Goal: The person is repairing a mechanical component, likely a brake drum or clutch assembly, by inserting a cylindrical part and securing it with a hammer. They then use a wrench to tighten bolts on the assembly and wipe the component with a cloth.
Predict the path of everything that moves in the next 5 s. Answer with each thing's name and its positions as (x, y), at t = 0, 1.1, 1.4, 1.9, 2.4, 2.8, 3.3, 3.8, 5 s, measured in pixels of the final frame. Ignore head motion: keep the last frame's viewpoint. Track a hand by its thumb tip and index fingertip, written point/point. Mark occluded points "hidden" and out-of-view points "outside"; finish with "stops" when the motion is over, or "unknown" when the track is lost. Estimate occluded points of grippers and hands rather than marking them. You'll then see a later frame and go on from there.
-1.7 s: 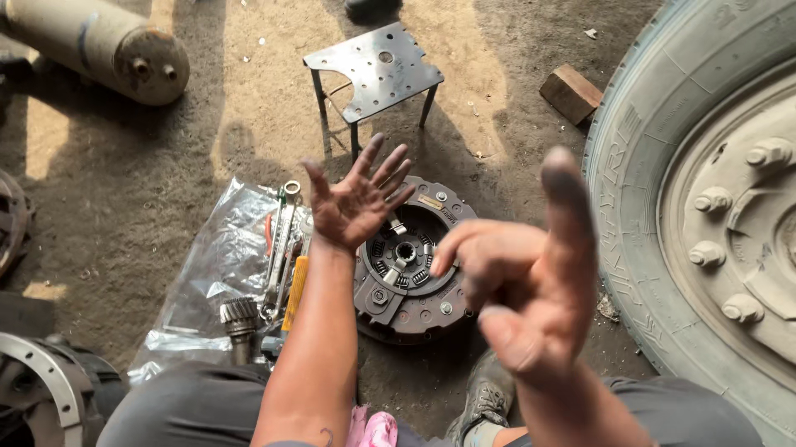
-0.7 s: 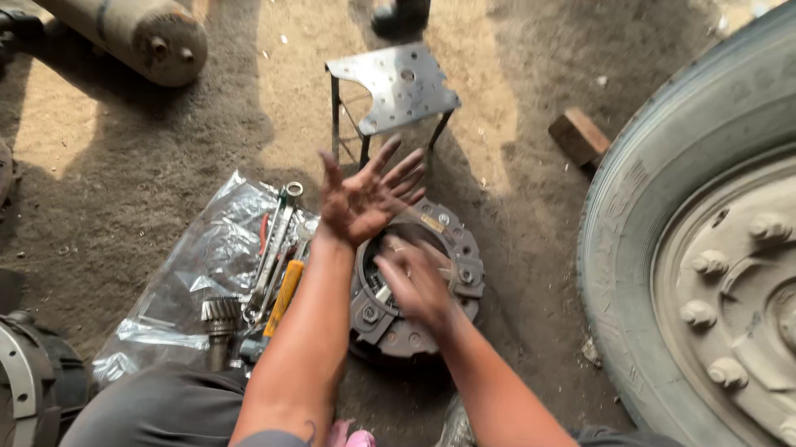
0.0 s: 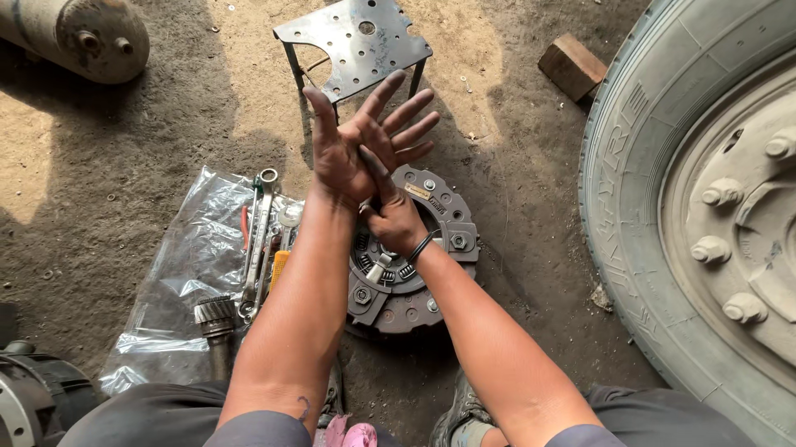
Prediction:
long silver ring spanner: hidden hidden hidden hidden hidden hidden hidden outside (511, 262)
left hand: (304, 100)/(401, 73) (346, 159)/(402, 161) (409, 277)/(388, 243) (429, 260)/(417, 234) (414, 251)/(401, 241) (365, 117)/(366, 142) outside unknown
right hand: (369, 210)/(366, 149) (438, 266)/(463, 231) (421, 245)/(444, 213) (416, 219)/(428, 204) (443, 158)/(456, 74) (398, 295)/(408, 295) (402, 295)/(409, 295) (394, 318)/(401, 313) (514, 246)/(507, 257)

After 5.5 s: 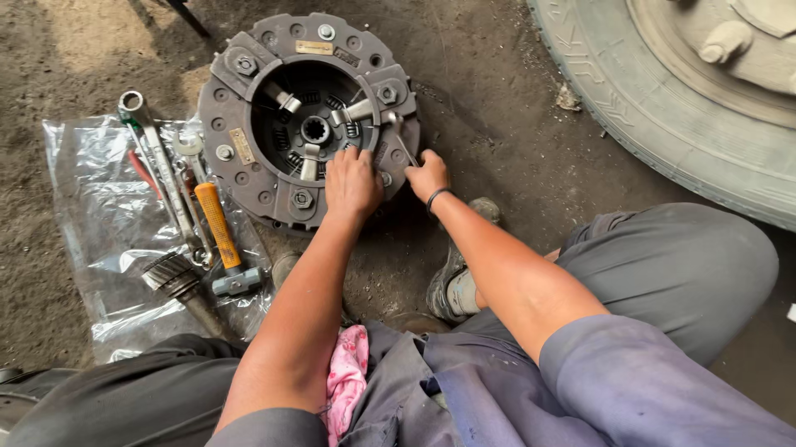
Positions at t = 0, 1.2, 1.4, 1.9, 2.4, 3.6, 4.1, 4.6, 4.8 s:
long silver ring spanner: (419, 171) (421, 156) (440, 156) (431, 149) (481, 187) (459, 167) (458, 193) (475, 157) (474, 165)
left hand: (376, 172)/(369, 161) (235, 244)/(237, 241) (226, 247)/(228, 244) (216, 199)/(209, 204) (425, 178)/(392, 121) (435, 189)/(420, 183) (415, 181)/(411, 169) (413, 189)/(399, 136) (413, 189)/(399, 137)
right hand: (412, 168)/(421, 166) (407, 151)/(415, 154) (428, 150)/(435, 159) (424, 143)/(429, 153) (451, 172)/(467, 185) (472, 136)/(460, 160) (431, 178)/(439, 190) (437, 165)/(451, 171) (437, 168)/(451, 173)

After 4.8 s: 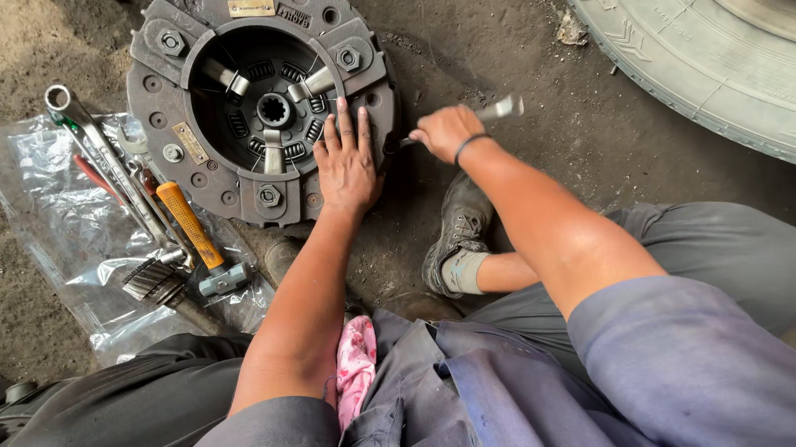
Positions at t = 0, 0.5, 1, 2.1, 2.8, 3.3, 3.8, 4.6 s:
long silver ring spanner: (454, 124) (417, 188) (455, 119) (429, 98) (443, 114) (450, 116) (449, 119) (459, 136)
left hand: (385, 166)/(359, 106) (381, 163)/(359, 103) (386, 172)/(344, 107) (385, 183)/(352, 115) (383, 181)/(352, 118) (380, 169)/(381, 131) (388, 186)/(384, 174) (397, 185)/(392, 177)
right hand: (410, 133)/(428, 136) (410, 162)/(410, 178) (408, 136)/(427, 135) (413, 144)/(427, 113) (414, 145)/(434, 129) (414, 148)/(434, 131) (414, 150)/(434, 132) (463, 110)/(465, 104)

